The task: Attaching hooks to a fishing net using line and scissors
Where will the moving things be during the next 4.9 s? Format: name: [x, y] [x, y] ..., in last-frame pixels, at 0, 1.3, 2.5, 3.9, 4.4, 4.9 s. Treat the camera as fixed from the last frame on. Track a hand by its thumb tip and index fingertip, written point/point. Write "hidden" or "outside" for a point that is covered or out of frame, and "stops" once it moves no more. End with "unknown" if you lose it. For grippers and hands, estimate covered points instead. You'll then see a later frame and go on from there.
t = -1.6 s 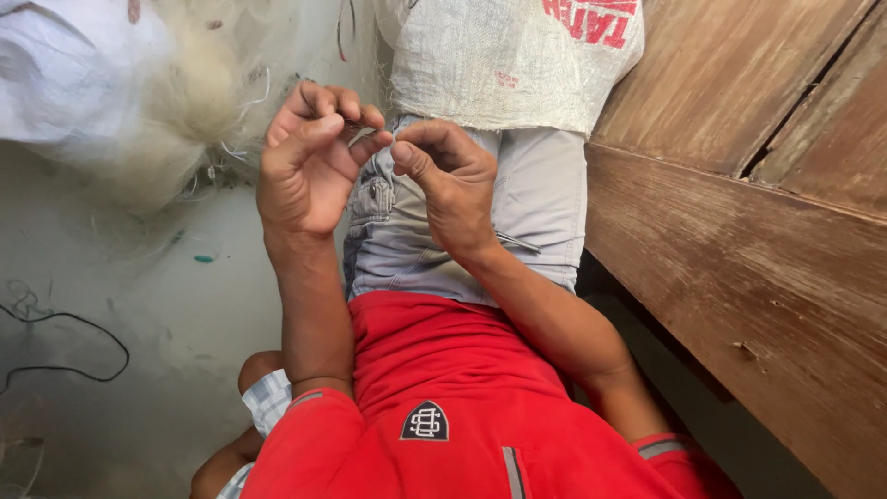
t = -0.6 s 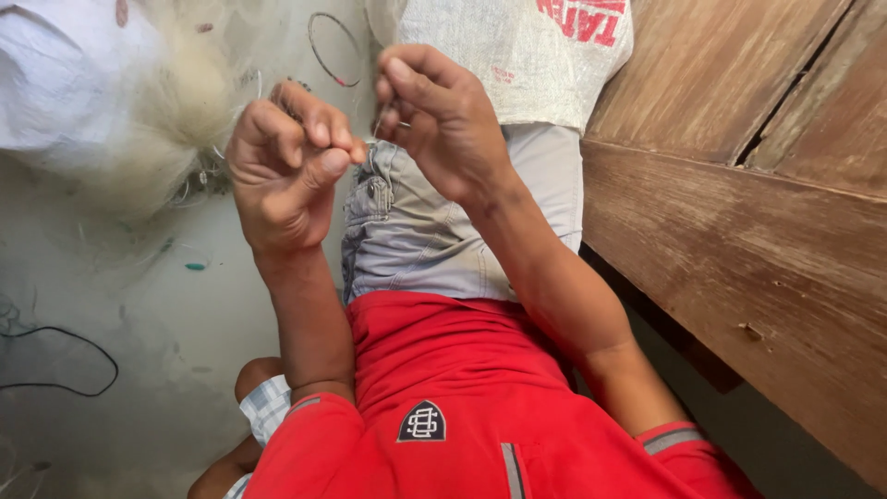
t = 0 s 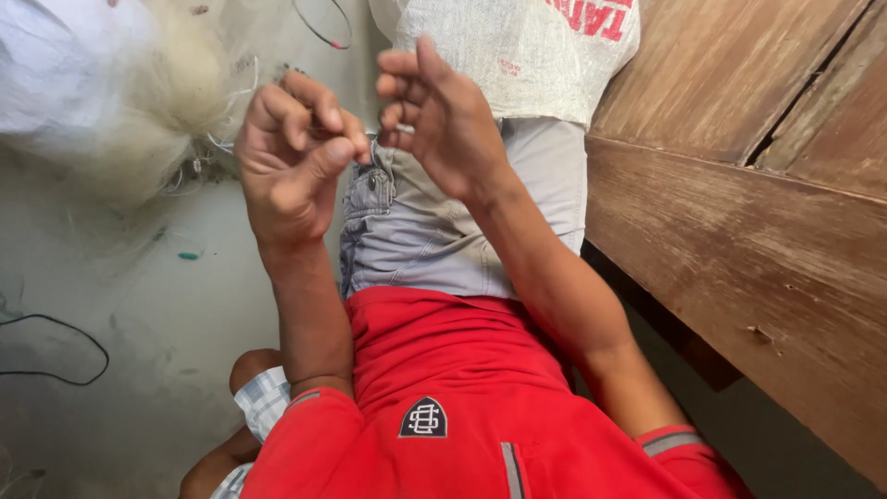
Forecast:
clear nylon fishing net and line: [366, 136] [375, 157] [369, 143] [361, 146] [355, 145] [354, 140]
black ring with red tip: [322, 19] [324, 59] [318, 53] [349, 63] hidden hidden
black ring with green tip: hidden [444, 65] [434, 51] [407, 46] hidden hidden
left hand: [347, 149]/[294, 142] [312, 179]/[280, 166] [346, 169]/[296, 159] [347, 212]/[324, 171] [320, 153]/[310, 141] [304, 148]/[277, 154]
right hand: [434, 45]/[383, 64] [422, 179]/[420, 168] [429, 175]/[429, 160] [399, 207]/[390, 178] [370, 181]/[357, 175] [385, 160]/[383, 148]

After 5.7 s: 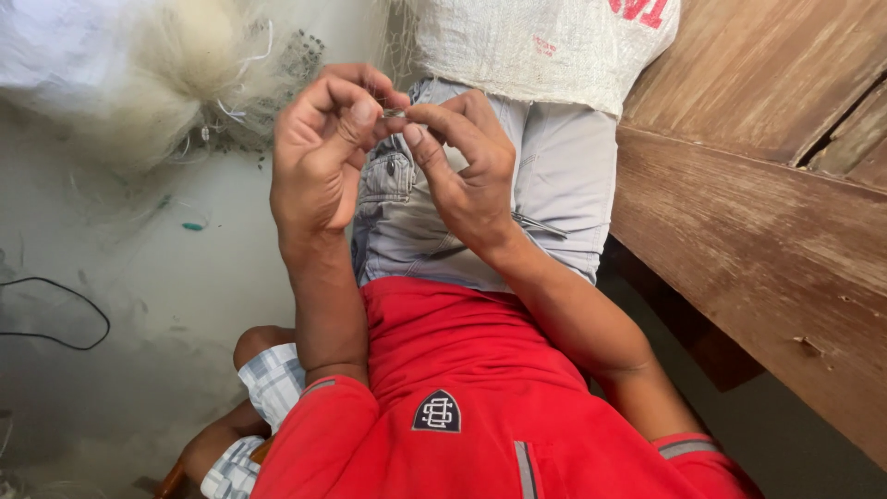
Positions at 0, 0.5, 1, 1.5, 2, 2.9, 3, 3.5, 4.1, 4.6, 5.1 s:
clear nylon fishing net and line: [392, 111] [389, 112] [403, 100] [402, 98] [390, 88] [401, 96] [400, 102] [402, 106] [362, 106] [348, 64] [427, 89]
left hand: [370, 111]/[369, 113] [339, 101]/[345, 90] [390, 84]/[397, 80] [397, 119]/[396, 130] [369, 115]/[369, 115] [356, 91]/[350, 90] [362, 105]/[339, 101] [366, 122]/[334, 116] [328, 101]/[303, 96] [305, 76]/[293, 70] [400, 106]/[364, 95]
right hand: [407, 131]/[404, 116] [400, 138]/[402, 112] [403, 142]/[398, 115] [416, 121]/[410, 116] [405, 94]/[395, 96] [411, 105]/[402, 106] [414, 110]/[407, 114] [444, 127]/[435, 148] [586, 242]/[583, 243] [592, 301]/[591, 288] [686, 302]/[719, 291]

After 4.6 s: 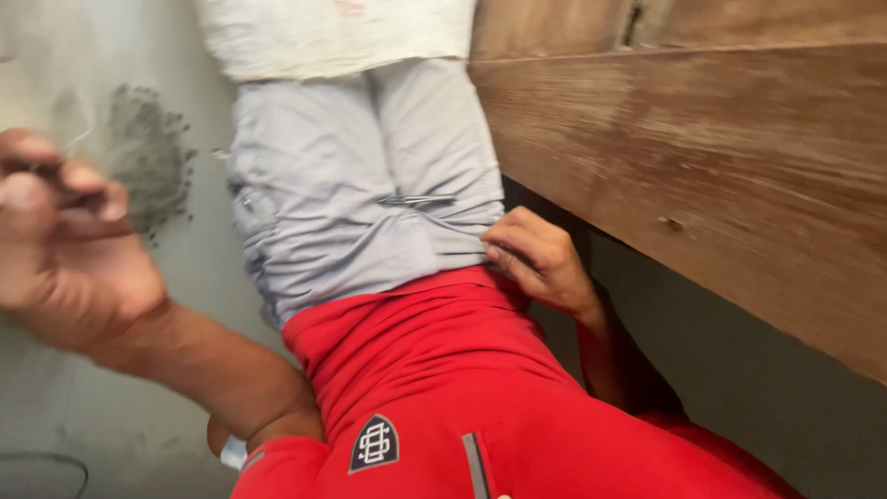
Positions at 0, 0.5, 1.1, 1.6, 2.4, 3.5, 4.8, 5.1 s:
small black-handled scissors: hidden hidden hidden hidden [522, 268] [209, 166] [240, 185] [246, 187]
clear nylon fishing net and line: [76, 150] [141, 145] [88, 142] [107, 128] [112, 145] [130, 141] [145, 133] [120, 133]
left hand: [26, 185]/[10, 185] [121, 176]/[75, 183] [95, 190]/[43, 174] [73, 175]/[34, 161] [84, 170]/[24, 174] [104, 160]/[60, 136] [123, 164]/[79, 123] [84, 161]/[63, 124]
right hand: [491, 251]/[484, 239] [616, 198]/[641, 173] [620, 172]/[638, 152] [605, 202]/[626, 175] [518, 298]/[515, 252] [239, 183]/[196, 156] [285, 225]/[237, 171] [290, 228]/[241, 173]

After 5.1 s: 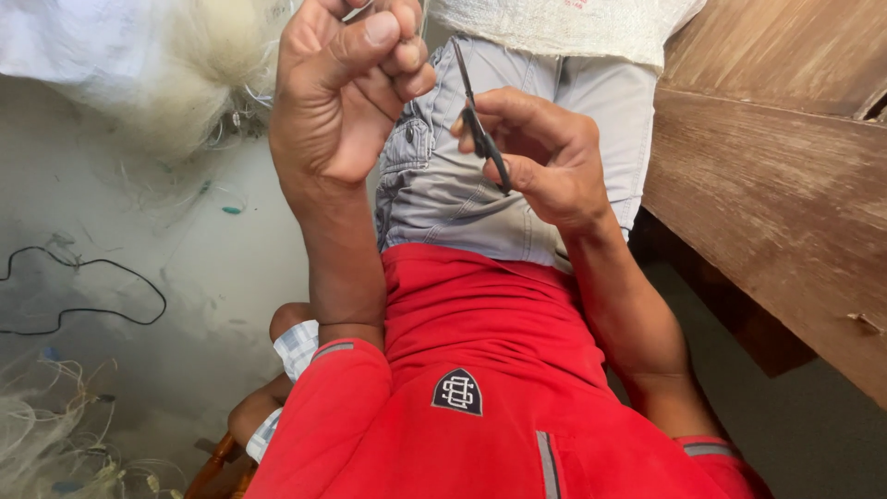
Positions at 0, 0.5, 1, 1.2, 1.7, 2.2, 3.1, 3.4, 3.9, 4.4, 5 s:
small black-handled scissors: [474, 116] [469, 88] [469, 87] [471, 87] [471, 90] [480, 108] [474, 113] [470, 108] [507, 97] [483, 109] [503, 104]
clear nylon fishing net and line: [421, 21] [428, 34] [435, 38] [435, 39] [435, 40] [442, 41] [444, 57] [444, 62] [441, 60] [442, 68] [456, 81]
left hand: [386, 32]/outside [393, 36]/outside [406, 41]/outside [408, 42]/outside [411, 43]/outside [416, 50]/outside [423, 75]/[415, 8] [426, 83]/[415, 15] [423, 76]/[410, 14] [418, 81]/[413, 34] [437, 92]/[420, 38]
right hand: [488, 171]/[478, 102] [468, 128]/[487, 78] [470, 124]/[487, 77] [473, 124]/[490, 78] [472, 127]/[489, 82] [478, 143]/[490, 101] [479, 163]/[488, 102] [472, 152]/[486, 97] [502, 135]/[515, 88] [484, 139]/[498, 96] [505, 131]/[517, 84]

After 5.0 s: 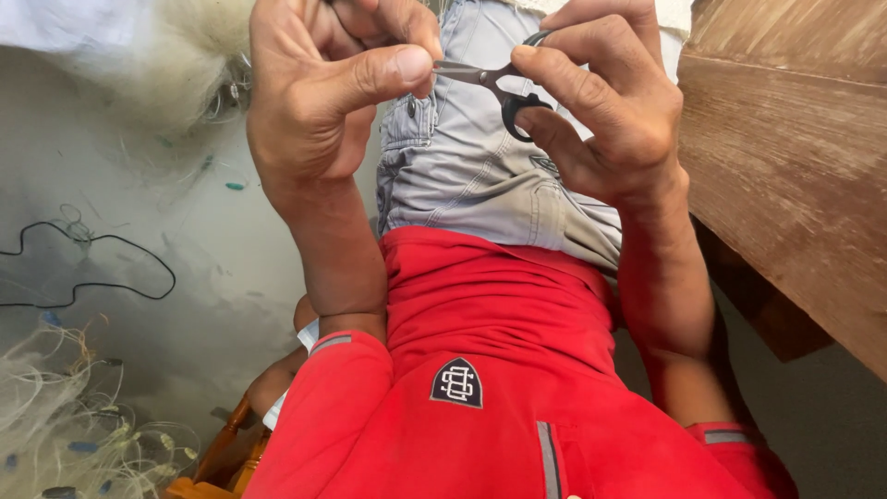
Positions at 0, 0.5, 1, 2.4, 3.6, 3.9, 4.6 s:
small black-handled scissors: [493, 80] [501, 83] [500, 90] [477, 101] [526, 114] [604, 216] [594, 266]
clear nylon fishing net and line: [437, 55] [444, 57] [446, 49] [440, 76] [445, 68] outside outside
left hand: [414, 70]/[391, 5] [420, 73]/[407, 11] [430, 66]/[409, 13] [425, 95]/[413, 34] [425, 77]/[418, 32] outside outside
right hand: [497, 111]/[508, 56] [504, 112]/[511, 64] [507, 123]/[515, 78] [480, 133]/[495, 83] [515, 150]/[533, 101] [596, 234]/[603, 200] [561, 104]/[531, 106]

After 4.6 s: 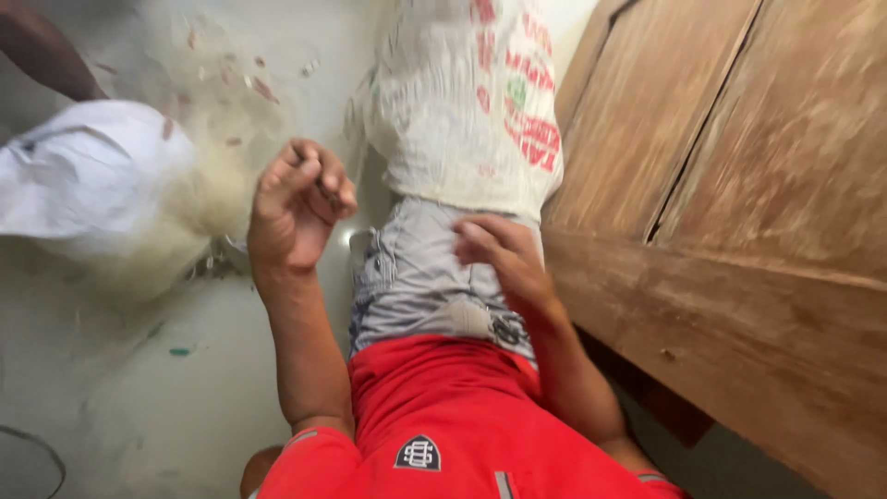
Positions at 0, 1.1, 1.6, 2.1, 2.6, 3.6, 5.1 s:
small black-handled scissors: [504, 330] hidden hidden hidden hidden [474, 300] [408, 200]
clear nylon fishing net and line: [353, 139] [346, 169] [342, 179] [345, 179] [338, 167] [338, 146] [354, 151]
black ring with green tip: hidden [406, 145] [396, 141] [399, 139] [392, 136] [375, 120] hidden
left hand: [310, 162]/[308, 157] [326, 183]/[330, 171] [339, 189]/[356, 185] [371, 222]/[344, 201] [357, 225]/[342, 201] [346, 196]/[347, 172] [329, 177]/[342, 163]
right hand: [467, 231]/[450, 234] [401, 215]/[399, 209] [399, 214]/[399, 208] [402, 213]/[402, 208] [396, 213]/[393, 203] [483, 319]/[482, 299] [407, 239]/[417, 193]

